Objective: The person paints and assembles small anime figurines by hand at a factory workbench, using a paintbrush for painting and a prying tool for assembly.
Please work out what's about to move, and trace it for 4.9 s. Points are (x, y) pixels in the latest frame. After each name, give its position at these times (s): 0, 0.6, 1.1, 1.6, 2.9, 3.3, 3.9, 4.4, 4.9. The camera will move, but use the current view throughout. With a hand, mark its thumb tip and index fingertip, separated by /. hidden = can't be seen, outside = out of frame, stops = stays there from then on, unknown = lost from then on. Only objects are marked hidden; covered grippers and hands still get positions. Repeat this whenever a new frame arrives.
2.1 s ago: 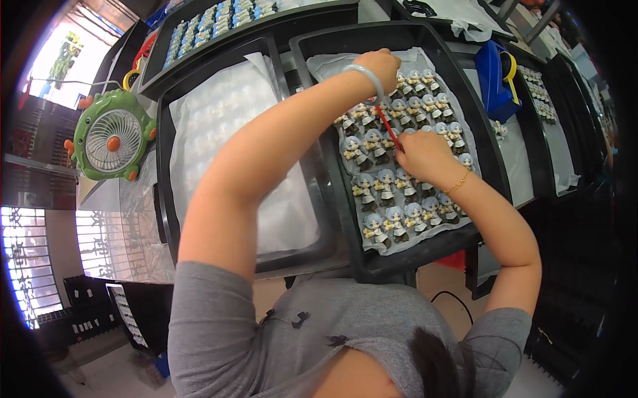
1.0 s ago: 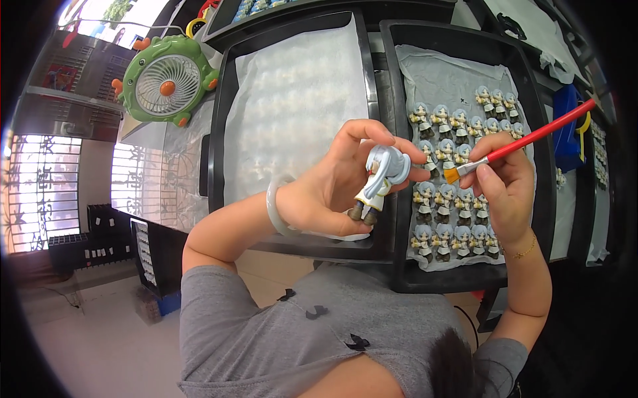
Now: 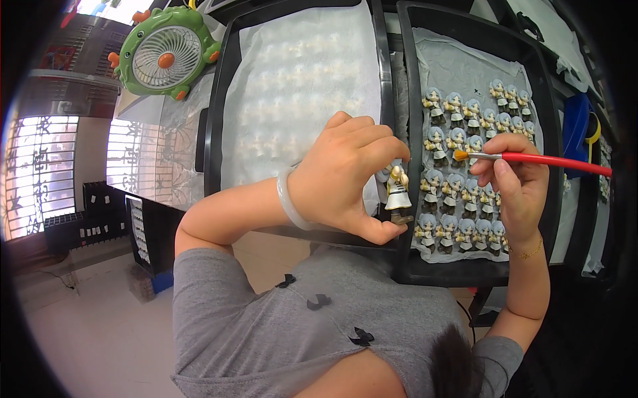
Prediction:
red-handled paintbrush: (531, 159) (544, 177) (527, 174) (515, 193) (546, 163) (545, 164) (542, 164) (540, 166) (511, 211)
blue-haired anime figurine: (398, 189) (313, 49) (259, 38) hidden (251, 37) stops
blue-haired anime figurine: (497, 94) (497, 94) (497, 94) (497, 94) (415, 145) (419, 167) (418, 182) (409, 187) (404, 188)
left hand: (388, 223)/(402, 160) (327, 70)/(311, 34) (259, 52)/(258, 26) (252, 42)/(256, 13) (391, 201)/(427, 86) (395, 209)/(442, 131) (398, 205)/(452, 158) (399, 220)/(415, 157) (394, 227)/(399, 172)
right hand: (499, 162)/(487, 149) (519, 178)/(505, 170) (483, 174)/(475, 168) (459, 197)/(454, 195) (507, 170)/(492, 170) (505, 170)/(491, 169) (502, 169)/(489, 169) (504, 172)/(489, 169) (467, 202)/(456, 192)

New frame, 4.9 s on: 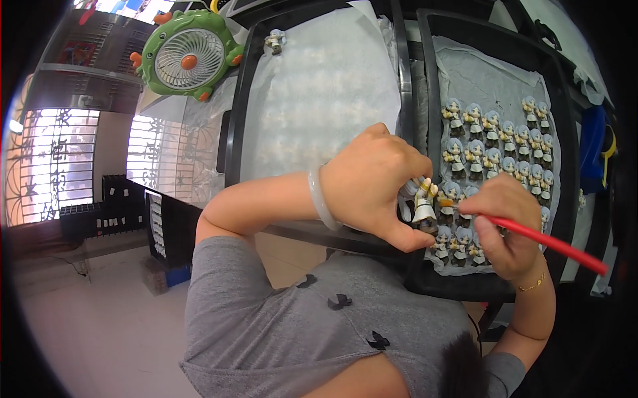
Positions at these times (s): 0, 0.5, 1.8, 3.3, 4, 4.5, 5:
red-handled paintbrush: (523, 232) (541, 205) (526, 192) (545, 193) (533, 222) (538, 211) (492, 236)
blue-haired anime figurine: (423, 202) (292, 37) stops
blue-haired anime figurine: (530, 110) (530, 110) (477, 104) (417, 193) (425, 200) (425, 198) (427, 207)
left hand: (410, 240)/(418, 186) (297, 50)/(294, 24) (493, 90)/(507, 82) (412, 215)/(455, 163) (409, 225)/(438, 171) (409, 222)/(434, 172) (408, 227)/(425, 181)
right hand: (482, 220)/(472, 210) (492, 211)/(487, 207) (490, 215)/(490, 214) (505, 200)/(497, 200) (498, 217)/(488, 206) (503, 213)/(494, 206) (471, 224)/(462, 212)

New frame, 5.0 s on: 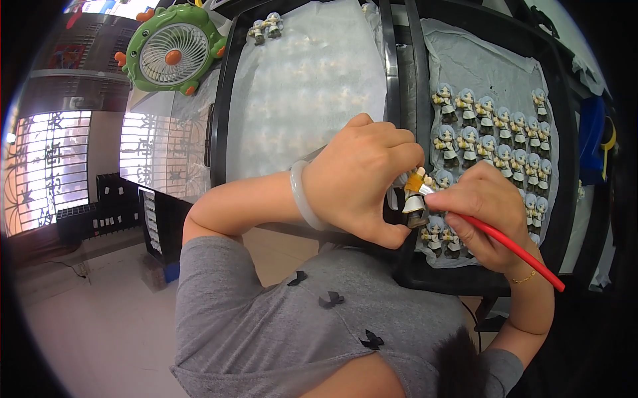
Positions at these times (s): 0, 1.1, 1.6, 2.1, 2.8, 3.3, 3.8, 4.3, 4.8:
red-handled paintbrush: (485, 229) (459, 131) (450, 150) stops
black utility knife: (329, 150) (329, 150) (306, 163) (364, 105) (441, 230) (426, 248) (427, 253) (421, 250) (521, 215)
blue-haired anime figurine: (415, 196) (245, 39) (347, 229) (367, 243) (390, 253) (392, 256) (393, 256) (393, 251) (262, 46)
left hand: (393, 220)/(411, 170) (227, 53)/(284, 14) (327, 280)/(374, 201) (334, 284)/(397, 204) (338, 281)/(386, 220) (343, 281)/(386, 222) (349, 279)/(385, 222) (352, 274)/(384, 219) (313, 64)/(301, 35)
right hand: (461, 217)/(450, 204) (468, 166)/(483, 170) (327, 159)/(324, 157) (343, 82)/(329, 72) (409, 280)/(422, 226) (374, 271)/(397, 239) (380, 261)/(391, 235) (376, 256)/(395, 233) (466, 206)/(473, 192)

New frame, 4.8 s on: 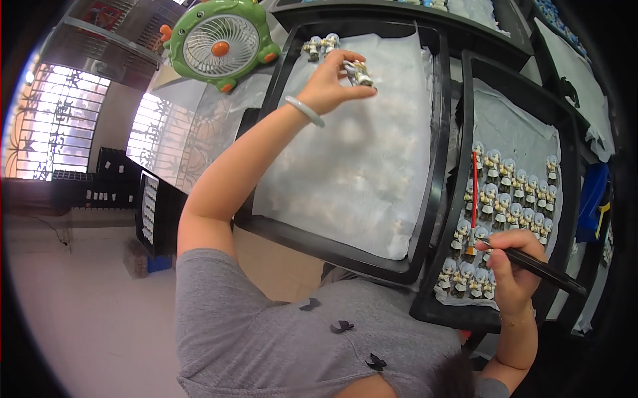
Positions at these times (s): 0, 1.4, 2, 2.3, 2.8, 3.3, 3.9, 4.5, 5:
black utility knife: (533, 265) (546, 266) (547, 269) (547, 271) (543, 268) (548, 298) (547, 318) (563, 318) (586, 280)
blue-haired anime figurine: (358, 73) (351, 45) stops
blue-haired anime figurine: (552, 167) (552, 167) (552, 167) (552, 167) (552, 167) (552, 167) (552, 167) (556, 144) (459, 202)
left hand: (373, 97)/(367, 65) (349, 65)/(352, 39) (356, 63)/(347, 43) (353, 60)/(350, 35) (348, 63)/(345, 39) (488, 79)/(496, 71) (538, 130)/(534, 123) (555, 137)/(550, 131) (433, 235)/(489, 174)
right hand: (495, 254)/(500, 243) (472, 245)/(480, 241) (470, 249)/(480, 244) (467, 251)/(476, 246) (464, 253)/(473, 247) (475, 277)/(496, 252) (489, 272)/(520, 254) (520, 257)/(537, 233) (535, 247)/(528, 213)

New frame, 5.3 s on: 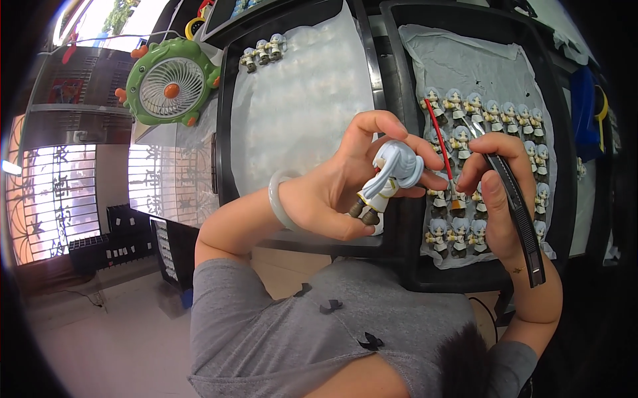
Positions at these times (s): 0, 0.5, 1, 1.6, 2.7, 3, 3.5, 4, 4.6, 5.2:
black utility knife: (511, 199) (509, 199) (503, 205) (478, 212) (470, 219) (463, 225) (455, 242) (469, 253) (513, 229) (510, 230)
blue-haired anime figurine: (387, 179) (394, 191) (403, 199) (412, 206) (277, 36) (287, 41) (294, 37) stops
blue-haired anime figurine: (508, 116) (508, 116) (508, 116) (508, 116) (508, 116) (508, 116) (508, 116) (513, 117) (410, 140) (409, 195)
left hand: (367, 229)/(401, 119) (380, 230)/(411, 152) (387, 232)/(422, 165) (393, 228)/(429, 172) (293, 50)/(274, 25) (294, 58)/(288, 31) (296, 43)/(292, 17) (512, 120)/(503, 100) (378, 180)/(425, 95) (389, 236)/(431, 116)
right hand: (489, 177)/(474, 144) (483, 177)/(471, 147) (476, 189)/(473, 155) (444, 204)/(443, 169) (441, 215)/(446, 171) (432, 219)/(435, 180) (428, 230)/(435, 196) (435, 231)/(451, 219) (471, 214)/(486, 188) (475, 205)/(487, 174)

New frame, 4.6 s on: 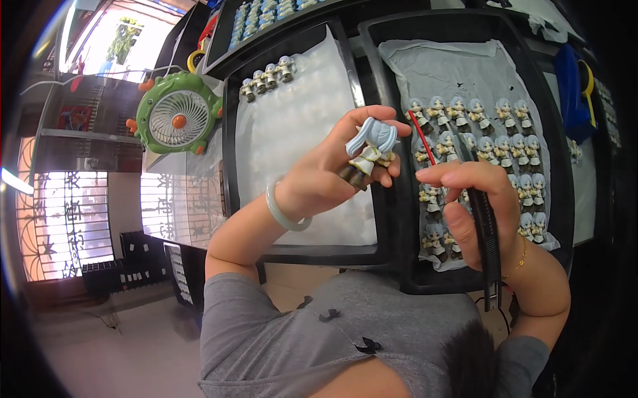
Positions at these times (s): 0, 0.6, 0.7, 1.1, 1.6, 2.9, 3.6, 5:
black utility knife: (482, 217) (482, 219) (482, 218) (470, 217) (461, 216) (463, 218) (445, 234) (475, 229)
blue-haired anime figurine: (368, 151) (365, 194) (369, 193) (387, 212) (381, 220) (293, 63) stops
blue-haired anime figurine: (439, 111) (439, 111) (439, 111) (439, 111) (439, 111) (439, 111) (439, 115) (388, 174)
left hand: (350, 189)/(391, 109) (368, 238)/(389, 128) (371, 239)/(392, 129) (384, 232)/(412, 171) (397, 252)/(394, 181) (307, 77)/(299, 50) (436, 111)/(429, 98) (379, 225)/(386, 120)
right hand: (439, 209)/(447, 182) (444, 201)/(450, 170) (446, 200)/(451, 170) (428, 206)/(436, 177) (425, 216)/(418, 181) (431, 209)/(424, 182) (415, 224)/(410, 201) (445, 213)/(456, 193)

